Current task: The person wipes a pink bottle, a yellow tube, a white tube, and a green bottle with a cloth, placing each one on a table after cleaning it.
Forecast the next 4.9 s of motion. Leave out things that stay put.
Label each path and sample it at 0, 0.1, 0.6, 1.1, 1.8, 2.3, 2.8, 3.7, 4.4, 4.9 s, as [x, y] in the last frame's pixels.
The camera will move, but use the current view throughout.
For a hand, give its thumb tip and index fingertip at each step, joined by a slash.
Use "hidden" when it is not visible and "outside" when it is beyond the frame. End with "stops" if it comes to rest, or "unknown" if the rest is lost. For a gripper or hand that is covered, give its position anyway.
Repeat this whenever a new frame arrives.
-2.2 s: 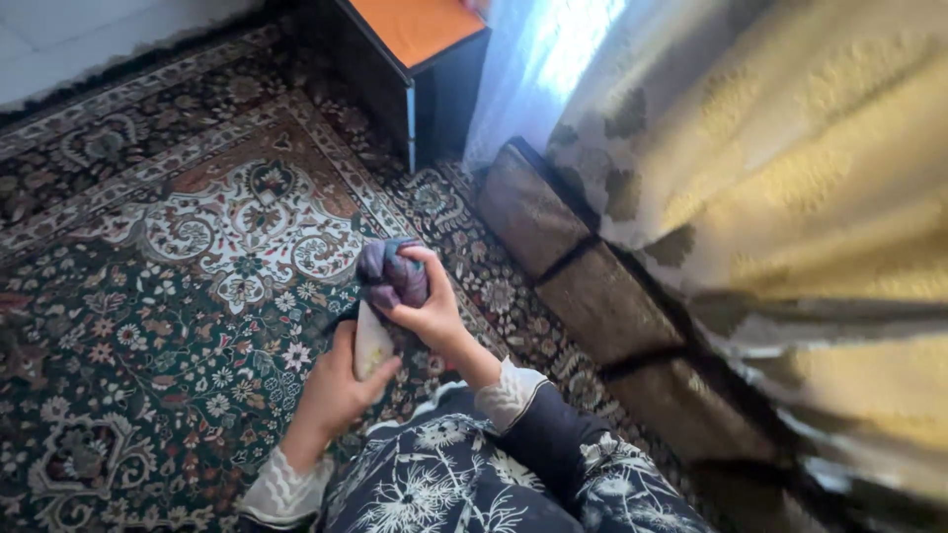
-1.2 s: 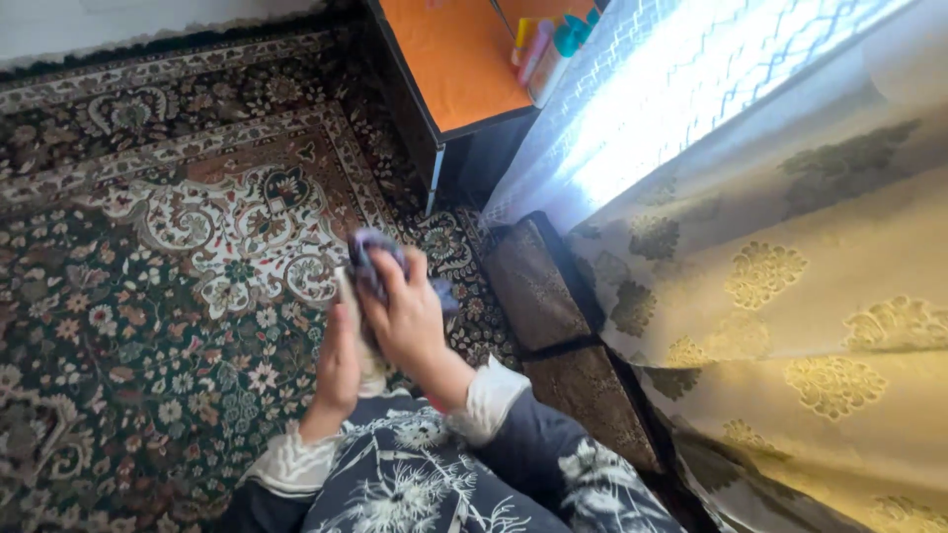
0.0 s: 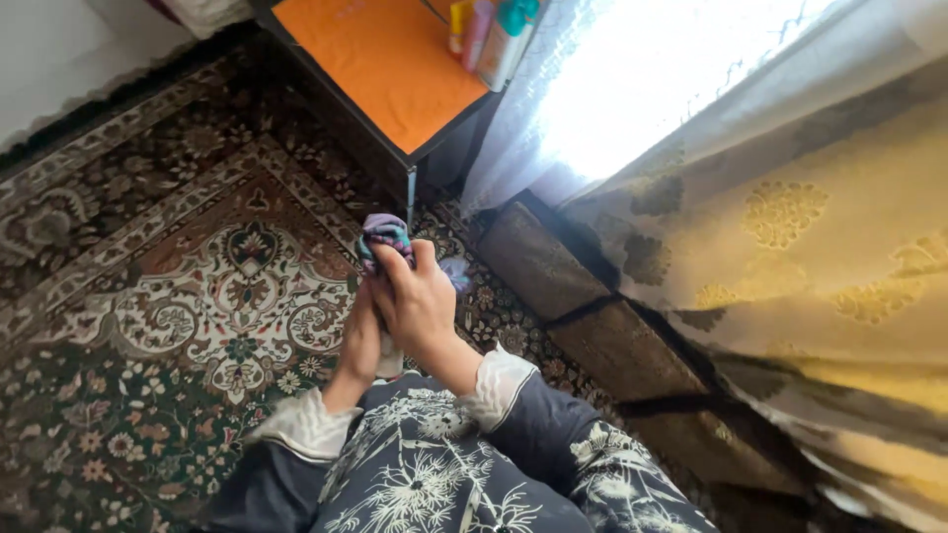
dark purple patterned cloth: [385, 243] [386, 246] [435, 214] [477, 167] [574, 233] [549, 255] [548, 262] [541, 256] [568, 367] [607, 491]
white tube with yellow mark: [388, 349] [386, 339] [430, 175] [523, 85] [513, 8] outside outside outside outside hidden
left hand: [359, 294]/[374, 268] [361, 282]/[386, 267] [400, 234]/[414, 228] [479, 165]/[458, 142] [472, 64]/[462, 59] [478, 12]/[478, 4] [485, 10]/[488, 2] [479, 48]/[474, 23] [608, 206]/[622, 178] [704, 391]/[740, 369]
right hand: [375, 281]/[378, 250] [372, 284]/[379, 258] [423, 247]/[434, 210] [481, 167]/[459, 174] [594, 217]/[580, 221] [577, 243]/[566, 249] [578, 252]/[570, 259] [570, 248]/[561, 254] [606, 374]/[594, 372] [617, 493]/[620, 499]

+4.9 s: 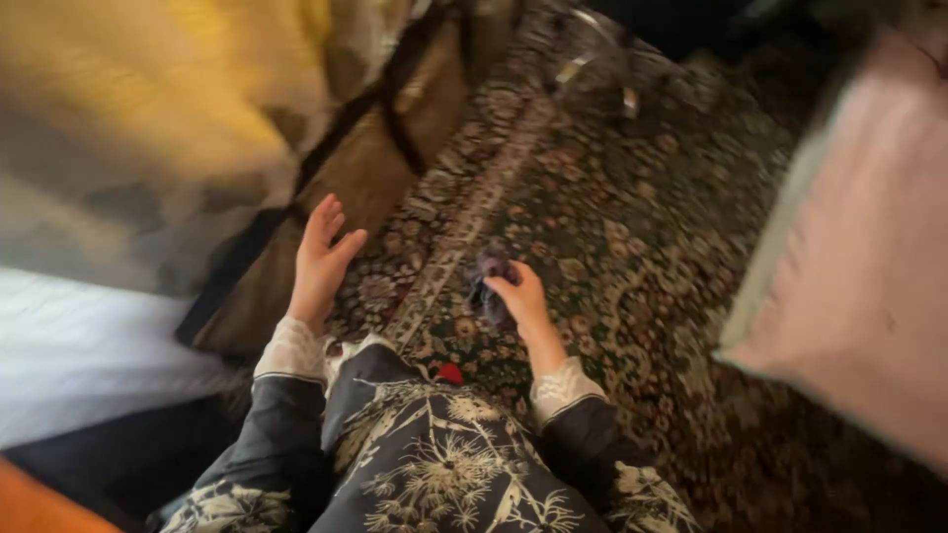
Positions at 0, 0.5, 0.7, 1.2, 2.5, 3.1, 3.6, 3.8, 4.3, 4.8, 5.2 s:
dark purple patterned cloth: [492, 284] [569, 249] [628, 215] [747, 113] [914, 9] outside outside outside outside outside outside
left hand: [361, 237]/[332, 198] [507, 161]/[497, 122] [578, 119]/[573, 83] [663, 105]/[659, 83] [901, 9]/outside outside outside outside outside outside outside
right hand: [490, 278]/[497, 268] [582, 249]/[594, 244] [642, 210]/[654, 211] [768, 136]/[775, 129] outside outside outside outside outside outside outside

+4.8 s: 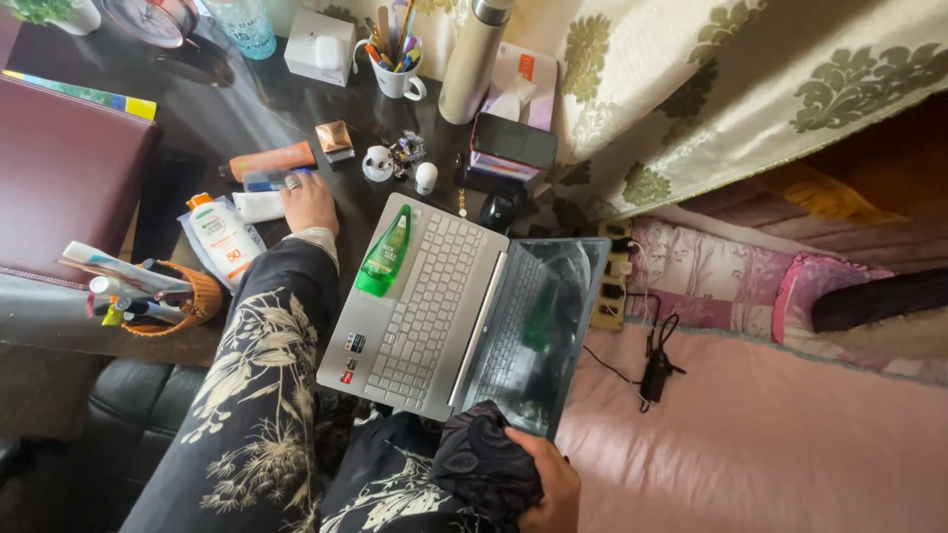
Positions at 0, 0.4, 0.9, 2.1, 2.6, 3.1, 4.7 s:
dark purple patterned cloth: [484, 462] [467, 446] [440, 489] outside hidden hidden hidden
cream tube with teal and orange label: [264, 206] [288, 224] outside outside outside hidden hidden
left hand: [320, 204]/[313, 184] [338, 189]/[332, 179] [222, 340]/[293, 293] outside outside unknown
right hand: [500, 473]/[512, 428] [484, 459]/[491, 409] [499, 499]/[455, 448] outside unknown

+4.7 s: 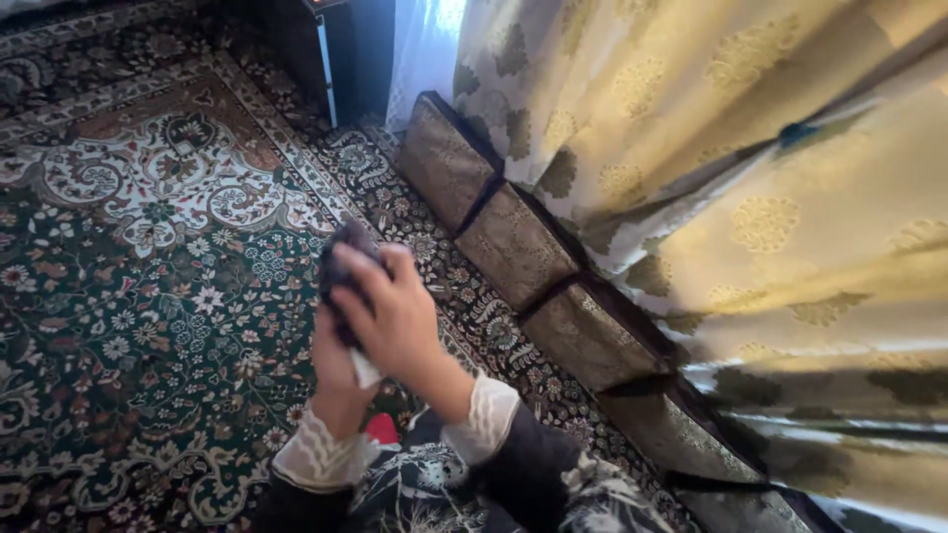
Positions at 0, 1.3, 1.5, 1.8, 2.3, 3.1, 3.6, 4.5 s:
dark purple patterned cloth: [347, 269] [349, 26] [334, 22] [327, 13] outside [310, 10] [331, 12] [318, 28]
cream tube with teal and orange label: [360, 355] [346, 88] [326, 52] [327, 68] [342, 70] [299, 30] [319, 25] [284, 32]
left hand: [328, 284]/[364, 255] [318, 40]/[333, 31] [307, 21]/[322, 13] [307, 23]/[325, 20] [312, 19]/[332, 17] [280, 16]/[303, 7] [306, 19]/[311, 14] [269, 5]/outside
right hand: [337, 298]/[343, 254] [345, 31]/[347, 4] [330, 35]/[331, 5] [320, 19]/[326, 1] outside [311, 28]/outside [327, 21]/outside [314, 54]/[312, 12]

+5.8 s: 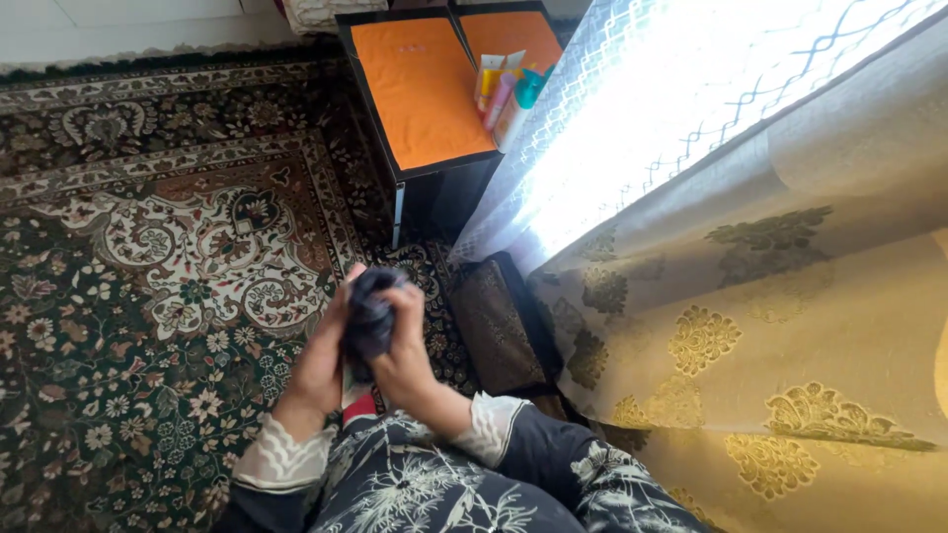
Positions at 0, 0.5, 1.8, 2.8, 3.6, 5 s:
dark purple patterned cloth: [372, 311] [364, 315] [402, 293] [358, 325] [364, 302] [311, 361]
cream tube with teal and orange label: [353, 378] hidden [375, 382] [344, 342] [332, 339] [301, 322]
left hand: [340, 292]/[368, 270] [374, 355]/[338, 299] [378, 325]/[390, 333] [321, 307]/[319, 268] [302, 291]/[335, 261] [276, 319]/[299, 274]
right hand: [363, 330]/[383, 290] [366, 333]/[369, 288] [397, 313]/[404, 277] [357, 342]/[345, 291] [352, 325]/[348, 269] [328, 377]/[293, 343]

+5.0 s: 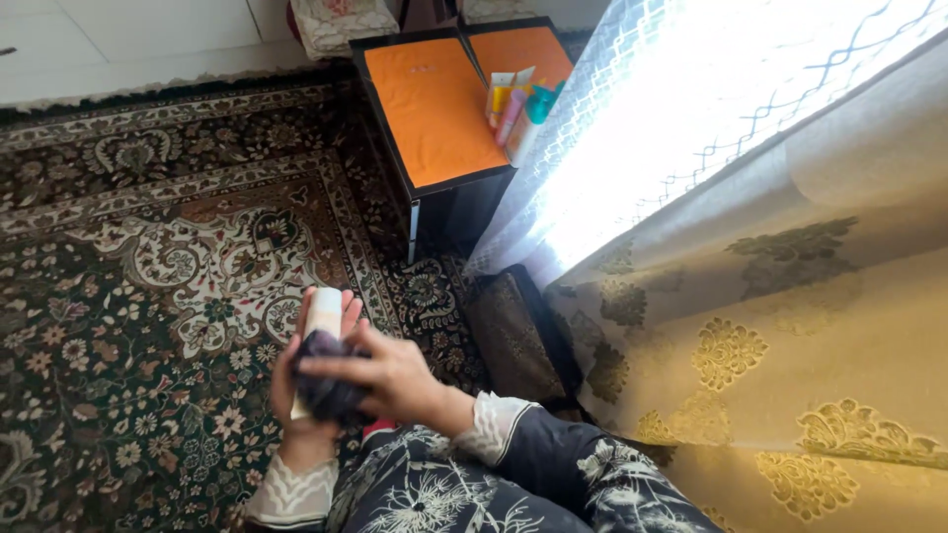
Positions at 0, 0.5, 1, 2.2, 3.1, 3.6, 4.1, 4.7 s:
dark purple patterned cloth: [329, 376] [329, 339] [368, 317] [391, 320] [416, 343] [478, 294] [520, 301] [464, 285]
cream tube with teal and orange label: [318, 338] [316, 363] [330, 368] [334, 300] [399, 246] [398, 188] [452, 124] [505, 102]
left hand: [295, 335]/[317, 291] [295, 325]/[320, 286] [307, 325]/[340, 289] [331, 325]/[348, 305] [406, 253]/[419, 253] [395, 183]/[402, 184] [449, 127]/[449, 124] [506, 103]/[504, 102]
right hand: [345, 392]/[312, 359] [350, 360]/[315, 321] [370, 348]/[352, 300] [371, 348]/[390, 297] [423, 270]/[394, 291] [477, 263]/[473, 265] [537, 276]/[528, 280] [488, 273]/[484, 284]

